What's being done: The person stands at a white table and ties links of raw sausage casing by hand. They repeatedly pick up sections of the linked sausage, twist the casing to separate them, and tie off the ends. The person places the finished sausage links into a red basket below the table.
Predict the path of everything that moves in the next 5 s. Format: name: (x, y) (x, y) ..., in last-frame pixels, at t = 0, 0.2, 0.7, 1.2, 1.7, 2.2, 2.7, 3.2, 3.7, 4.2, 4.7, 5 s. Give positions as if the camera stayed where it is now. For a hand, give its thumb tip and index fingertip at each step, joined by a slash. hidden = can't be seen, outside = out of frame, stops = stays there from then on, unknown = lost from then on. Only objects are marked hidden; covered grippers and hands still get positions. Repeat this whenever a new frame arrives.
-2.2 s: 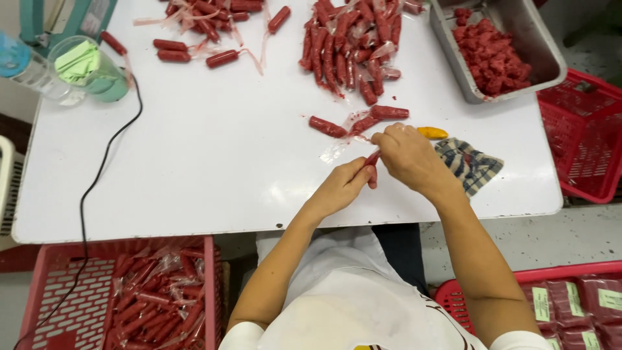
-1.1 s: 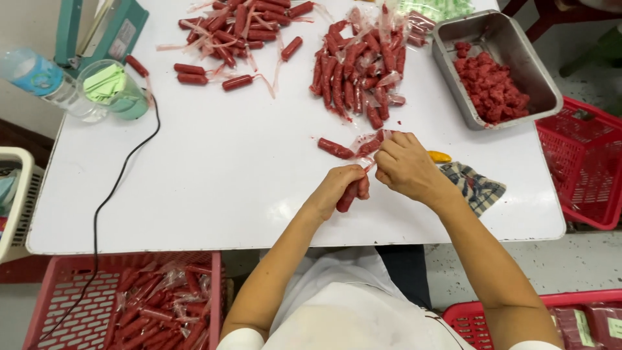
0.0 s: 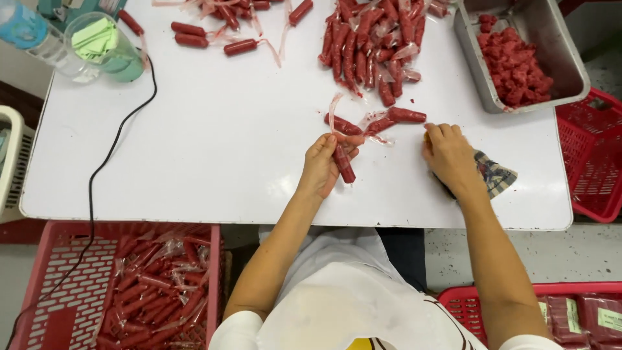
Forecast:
red sausage link: (343, 163) (344, 166) (363, 169) (348, 159) (326, 182) (346, 183) (339, 189) (371, 180) (263, 204) hidden hidden hidden
red sausage link: (407, 116) (407, 116) (407, 116) (407, 116) (407, 116) (407, 116) (407, 116) (407, 116) (407, 116) (365, 153) (364, 199) (348, 174)
small yellow cutter: (389, 153) (379, 155) (396, 157) (429, 162) stops
left hand: (334, 136)/(342, 139) (334, 138)/(343, 140) (356, 140)/(366, 144) (351, 165)/(349, 165) (332, 179)/(332, 173) (343, 177)/(342, 178) (331, 181)/(332, 181) (372, 184)/(370, 185) (268, 208)/(273, 205) (360, 159)/(358, 139) (373, 168)/(379, 182) (331, 169)/(332, 169)
right hand: (428, 145)/(426, 130) (381, 158)/(387, 136) (402, 161)/(410, 143) (368, 172)/(354, 157) (340, 185)/(341, 187) (349, 181)/(349, 170) (341, 182)/(335, 175) (378, 171)/(376, 174) (378, 129)/(368, 111) (392, 127)/(378, 122) (386, 118)/(381, 112) (346, 171)/(333, 150)

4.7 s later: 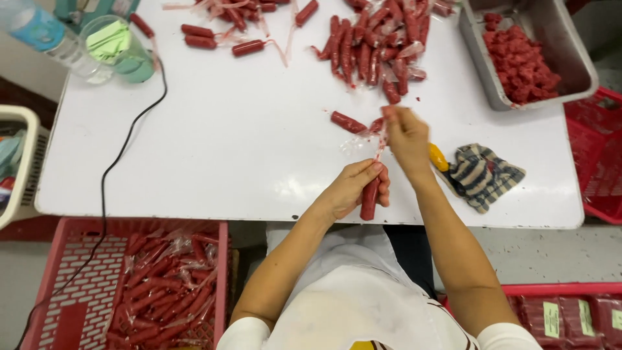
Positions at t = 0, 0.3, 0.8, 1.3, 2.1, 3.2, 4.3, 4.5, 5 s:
red sausage link: (370, 196) (354, 172) (375, 165) (365, 191) (359, 181) (216, 237) hidden hidden hidden
red sausage link: (378, 125) (378, 125) (378, 125) (378, 125) (378, 125) (389, 121) (324, 193) (322, 166) (346, 189)
left hand: (380, 163)/(386, 177) (339, 165)/(339, 165) (358, 170)/(356, 166) (373, 176)/(370, 172) (352, 172)/(352, 176) (239, 220)/(229, 222) (323, 198)/(325, 194) (328, 176)/(326, 171) (350, 175)/(348, 171)
right hand: (393, 113)/(388, 108) (354, 166)/(340, 145) (364, 184)/(358, 178) (381, 170)/(374, 174) (361, 174)/(355, 170) (354, 137)/(364, 142) (336, 167)/(343, 173) (336, 178)/(342, 185) (363, 172)/(352, 174)

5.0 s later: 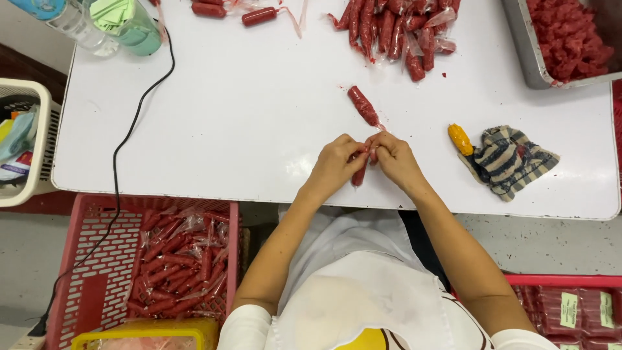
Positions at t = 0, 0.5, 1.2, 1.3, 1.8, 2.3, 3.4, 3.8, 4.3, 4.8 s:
red sausage link: (361, 170) (357, 172) (373, 167) (368, 173) (339, 177) (361, 177) (397, 165) (387, 167) hidden hidden
red sausage link: (363, 106) (363, 106) (363, 106) (363, 106) (363, 106) (363, 106) (363, 106) (363, 106) (364, 110) (398, 152)
left hand: (366, 156)/(363, 151) (352, 155)/(349, 154) (371, 153)/(375, 151) (371, 155)/(374, 151) (342, 158)/(343, 153) (364, 156)/(366, 153) (392, 168)/(393, 167) (383, 168)/(389, 165) (303, 178)/(299, 159) (455, 160)/(449, 162)
right hand: (380, 153)/(368, 155) (360, 154)/(356, 149) (379, 156)/(374, 149) (379, 154)/(374, 148) (353, 158)/(344, 154) (375, 160)/(366, 154) (408, 169)/(405, 157) (395, 158)/(390, 156) (382, 146)/(385, 143) (463, 156)/(467, 158)

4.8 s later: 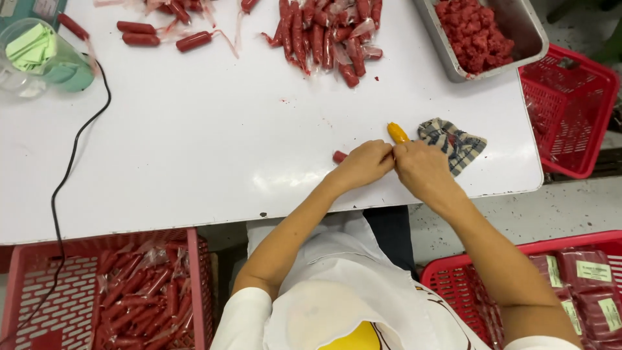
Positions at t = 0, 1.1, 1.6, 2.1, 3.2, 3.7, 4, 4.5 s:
red sausage link: (345, 157) (342, 195) (330, 184) (333, 179) (321, 166) (337, 147) (326, 138) hidden
left hand: (394, 159)/(391, 162) (336, 192)/(337, 189) (332, 163)/(332, 159) (333, 161)/(329, 161) (321, 141)/(324, 139) (344, 139)/(338, 139) (322, 133)/(328, 136) (172, 212)/(158, 212)
right hand: (402, 155)/(405, 156) (350, 178)/(341, 181) (345, 163)/(341, 171) (338, 164)/(333, 158) (332, 146)/(329, 142) (347, 128)/(344, 129) (335, 104)/(332, 107) (315, 89)/(312, 87)

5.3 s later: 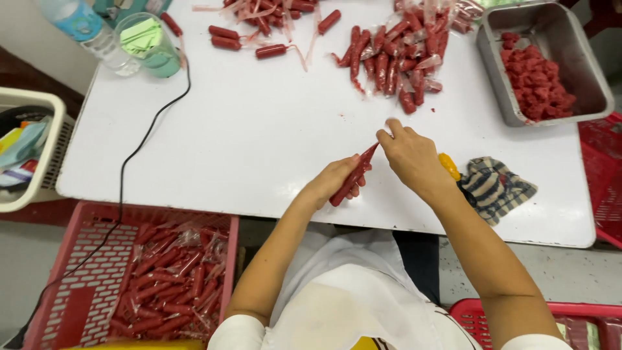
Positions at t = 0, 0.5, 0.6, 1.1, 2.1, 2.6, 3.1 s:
red sausage link: (352, 178) (387, 148) (396, 149) (441, 155) (351, 168) (363, 165) (351, 198)
left hand: (360, 158)/(367, 170) (390, 144)/(393, 150) (424, 140)/(424, 150) (489, 123)/(479, 132) (358, 168)/(355, 164) (366, 161)/(365, 159) (349, 172)/(347, 173)
right hand: (392, 143)/(384, 132) (397, 146)/(405, 144) (429, 142)/(437, 145) (513, 98)/(522, 100) (364, 178)/(367, 181) (377, 161)/(372, 167) (353, 173)/(351, 170)

